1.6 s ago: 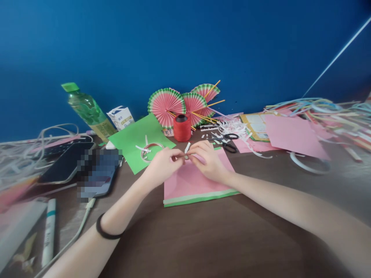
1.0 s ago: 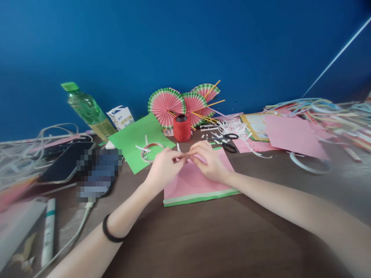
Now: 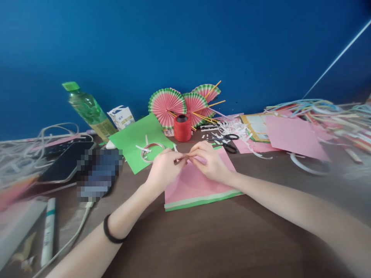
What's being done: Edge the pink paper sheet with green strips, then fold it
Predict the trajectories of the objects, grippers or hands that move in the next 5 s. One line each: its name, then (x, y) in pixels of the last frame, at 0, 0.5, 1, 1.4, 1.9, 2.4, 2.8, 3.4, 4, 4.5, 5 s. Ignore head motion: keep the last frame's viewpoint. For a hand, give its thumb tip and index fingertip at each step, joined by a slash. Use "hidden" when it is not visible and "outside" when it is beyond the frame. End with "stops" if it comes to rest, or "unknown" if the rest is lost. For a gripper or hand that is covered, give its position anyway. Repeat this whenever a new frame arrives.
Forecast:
pale green paper strip: (184, 155) (185, 155) (185, 155) (183, 146) (179, 137) (172, 145) (183, 152) (183, 154) (194, 165) (191, 157) (194, 167)
white tape backing strip: (175, 148) (175, 148) (175, 148) (195, 138) (217, 116) (221, 118) hidden hidden hidden hidden hidden
left hand: (184, 159)/(188, 163) (183, 159)/(188, 163) (182, 159)/(187, 164) (174, 151)/(176, 157) (163, 145)/(162, 151) (165, 147)/(170, 147) (169, 148)/(175, 148) (171, 151)/(178, 150) (167, 171)/(168, 169) (166, 162)/(166, 162) (167, 172)/(167, 169)
right hand: (191, 158)/(188, 160) (191, 157)/(188, 159) (190, 157)/(188, 160) (204, 134)/(201, 137) (230, 113)/(226, 115) (227, 118)/(228, 123) (219, 123)/(213, 124) (203, 161)/(200, 162) (216, 166)/(214, 166) (211, 154)/(213, 156) (213, 165)/(219, 164)

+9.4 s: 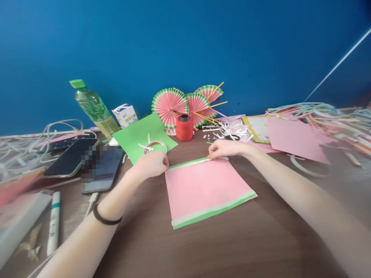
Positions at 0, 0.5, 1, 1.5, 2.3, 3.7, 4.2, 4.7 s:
left hand: (163, 170)/(166, 172) (161, 170)/(166, 173) (162, 170)/(167, 172) (164, 169)/(164, 170) (189, 170)/(189, 155) (196, 174)/(197, 158) (197, 175)/(199, 159) (200, 175)/(192, 153)

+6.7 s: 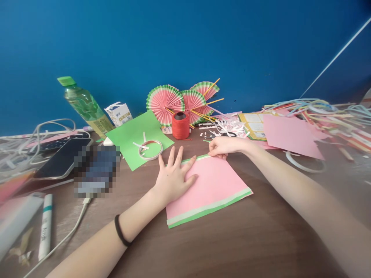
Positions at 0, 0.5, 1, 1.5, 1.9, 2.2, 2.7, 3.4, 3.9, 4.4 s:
pink paper sheet with green edges: (201, 187) (201, 187) (201, 187) (201, 187) (201, 187) (201, 187) (201, 187) (186, 209) (187, 217) (187, 218)
pale green paper strip: (188, 161) (191, 158) (204, 157) (204, 157) (204, 157) (204, 157) (204, 157) (195, 164) (196, 165) (198, 164)
left hand: (197, 175)/(196, 157) (198, 172)/(203, 158) (199, 171)/(203, 160) (200, 172)/(205, 160) (202, 174)/(205, 159) (202, 175)/(205, 160) (200, 176)/(205, 160) (188, 168)/(194, 159) (195, 166)/(195, 170) (194, 166)/(196, 169)
right hand: (211, 157)/(215, 157) (211, 156)/(219, 156) (215, 156)/(222, 156) (215, 156)/(222, 155) (210, 155)/(224, 155) (213, 155)/(223, 155) (216, 155)/(223, 154) (207, 160)/(209, 162) (204, 161)/(199, 166) (210, 160)/(198, 163)

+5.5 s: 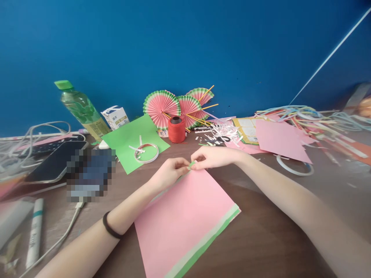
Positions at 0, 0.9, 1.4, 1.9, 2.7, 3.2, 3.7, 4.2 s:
pink paper sheet with green edges: (180, 217) (185, 209) (186, 205) (184, 207) (182, 211) stops
pale green paper strip: (190, 167) (181, 172) (189, 166) stops
right hand: (194, 170)/(203, 169) (197, 164)/(205, 163) (198, 162)/(205, 162) (196, 159)/(195, 163) (195, 167)/(193, 172) stops

